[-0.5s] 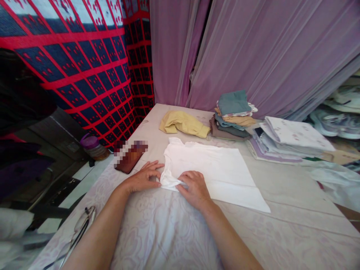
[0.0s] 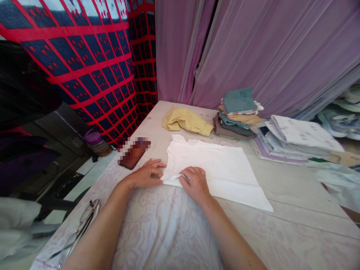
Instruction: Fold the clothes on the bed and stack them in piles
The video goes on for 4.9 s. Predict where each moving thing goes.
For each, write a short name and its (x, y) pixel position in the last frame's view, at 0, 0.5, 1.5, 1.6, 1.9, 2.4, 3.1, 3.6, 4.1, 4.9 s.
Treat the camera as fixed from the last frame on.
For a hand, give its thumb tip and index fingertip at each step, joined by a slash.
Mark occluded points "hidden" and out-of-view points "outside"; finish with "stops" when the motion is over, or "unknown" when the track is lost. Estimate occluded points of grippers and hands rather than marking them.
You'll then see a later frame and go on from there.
smartphone with dark red back: (134, 153) (134, 153) (137, 150) (138, 148) (133, 145) (135, 145) (135, 149) (133, 151) stops
left hand: (162, 183)/(160, 183) (163, 179)/(161, 178) (143, 154)/(136, 144) (143, 151)/(136, 141) (125, 141)/(137, 138) (137, 145)/(136, 139) (140, 153)/(136, 145) (155, 156)/(156, 155) (162, 181)/(161, 179) (161, 181)/(161, 179)
right hand: (181, 176)/(179, 177) (181, 180)/(178, 178) (182, 179)/(177, 178) (182, 179)/(177, 178) (182, 179)/(177, 178) (182, 179)/(177, 178) (182, 180)/(176, 176) (171, 179)/(171, 171) (170, 177)/(170, 169) (167, 173)/(167, 170)

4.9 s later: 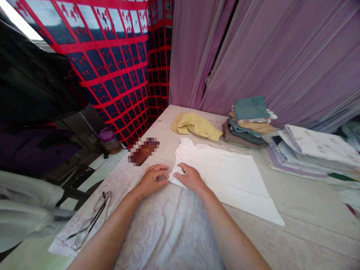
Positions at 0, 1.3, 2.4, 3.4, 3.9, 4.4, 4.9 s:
white ruffled top: (220, 175) (218, 174) (214, 169) stops
left hand: (168, 181)/(168, 179) (167, 181)/(171, 179) (203, 184)/(204, 175) (213, 182)/(210, 181) (209, 181)/(209, 176) (238, 217)/(242, 200) (238, 221)/(243, 203)
right hand: (174, 174)/(175, 171) (185, 180)/(187, 183) (264, 195)/(256, 189) (277, 202)/(273, 195) (270, 196)/(267, 186) (266, 195)/(268, 184) (263, 195)/(256, 185)

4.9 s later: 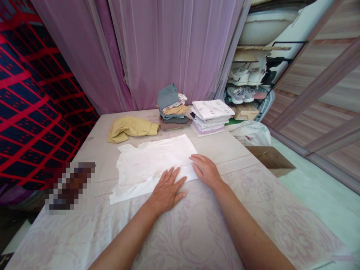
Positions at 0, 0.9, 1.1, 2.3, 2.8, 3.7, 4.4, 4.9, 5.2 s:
white ruffled top: (159, 161) (159, 161) (159, 162) (160, 169) (160, 170) (160, 169) (158, 170) (159, 168) (157, 163)
left hand: (185, 195)/(186, 178) (163, 186)/(161, 187) (163, 187)/(160, 187) (164, 212)/(168, 212) (166, 210)/(173, 209) (178, 209)/(180, 206) (177, 205)/(180, 205) (148, 209)/(152, 202) (140, 197)/(141, 195)
right hand: (194, 164)/(189, 159) (207, 172)/(205, 167) (208, 174)/(205, 171) (217, 193)/(213, 194) (214, 187)/(210, 190) (212, 185)/(205, 185) (207, 198)/(199, 194) (209, 180)/(206, 182) (204, 168)/(197, 165)

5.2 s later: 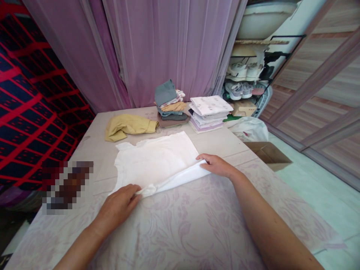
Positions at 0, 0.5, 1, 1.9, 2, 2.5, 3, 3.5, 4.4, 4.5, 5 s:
left hand: (139, 195)/(140, 192) (141, 178)/(143, 181) (136, 180)/(140, 175) (118, 184)/(121, 179) (115, 185)/(119, 175) (170, 198)/(173, 182) (165, 200)/(165, 179) (164, 199)/(162, 177) (158, 188)/(159, 188) (158, 189)/(159, 188) (165, 200)/(168, 183)
right hand: (202, 164)/(196, 161) (201, 159)/(199, 150) (201, 158)/(201, 150) (194, 163)/(191, 163) (193, 164)/(191, 164) (192, 168)/(189, 165) (177, 184)/(171, 170) (189, 177)/(185, 165) (178, 181)/(177, 183) (177, 182)/(177, 183) (178, 186)/(170, 175)

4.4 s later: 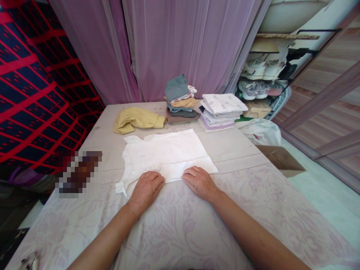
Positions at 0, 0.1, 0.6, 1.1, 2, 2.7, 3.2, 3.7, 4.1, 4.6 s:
white ruffled top: (164, 156) (164, 156) (164, 156) (164, 156) (169, 157) (166, 157) (166, 157) (166, 159) (167, 159) (168, 164)
left hand: (164, 183)/(165, 183) (164, 184)/(165, 183) (171, 195)/(175, 179) (143, 182)/(147, 173) (123, 179)/(123, 168) (159, 194)/(161, 175) (127, 143)/(123, 138) (131, 143)/(130, 142) (130, 149)/(132, 146) (128, 160)/(134, 153)
right hand: (185, 178)/(183, 180) (184, 179)/(183, 180) (184, 183)/(177, 171) (186, 180)/(180, 174) (186, 179)/(180, 174) (181, 181)/(174, 170) (197, 134)/(195, 133) (193, 133)/(191, 133) (198, 139)/(195, 138) (201, 147)/(196, 147)

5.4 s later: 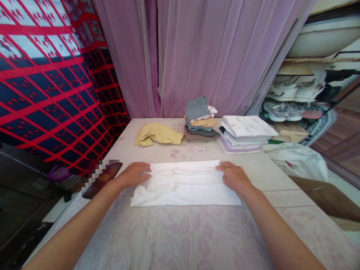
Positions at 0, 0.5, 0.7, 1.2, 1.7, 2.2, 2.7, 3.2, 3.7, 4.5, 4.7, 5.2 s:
white ruffled top: (184, 182) (184, 182) (184, 182) (184, 182) (184, 182) (184, 182) (181, 181) (186, 182) (184, 183) (186, 171) (186, 157) (194, 135)
left hand: (150, 174)/(152, 172) (173, 175)/(173, 166) (173, 175)/(175, 167) (183, 189)/(181, 174) (180, 185)/(181, 176) (160, 175)/(157, 165) (144, 172)/(141, 173) (149, 174)/(147, 174) (141, 201)/(145, 175) (141, 155)/(145, 149) (144, 130)/(147, 124) unknown
right hand: (227, 174)/(215, 166) (198, 171)/(196, 163) (206, 171)/(205, 163) (206, 170)/(205, 162) (224, 169)/(219, 164) (222, 164)/(221, 158) (211, 159)/(211, 153) (150, 175)/(147, 172) (156, 159)/(156, 162) (175, 134)/(175, 138) (197, 114)/(192, 110) unknown

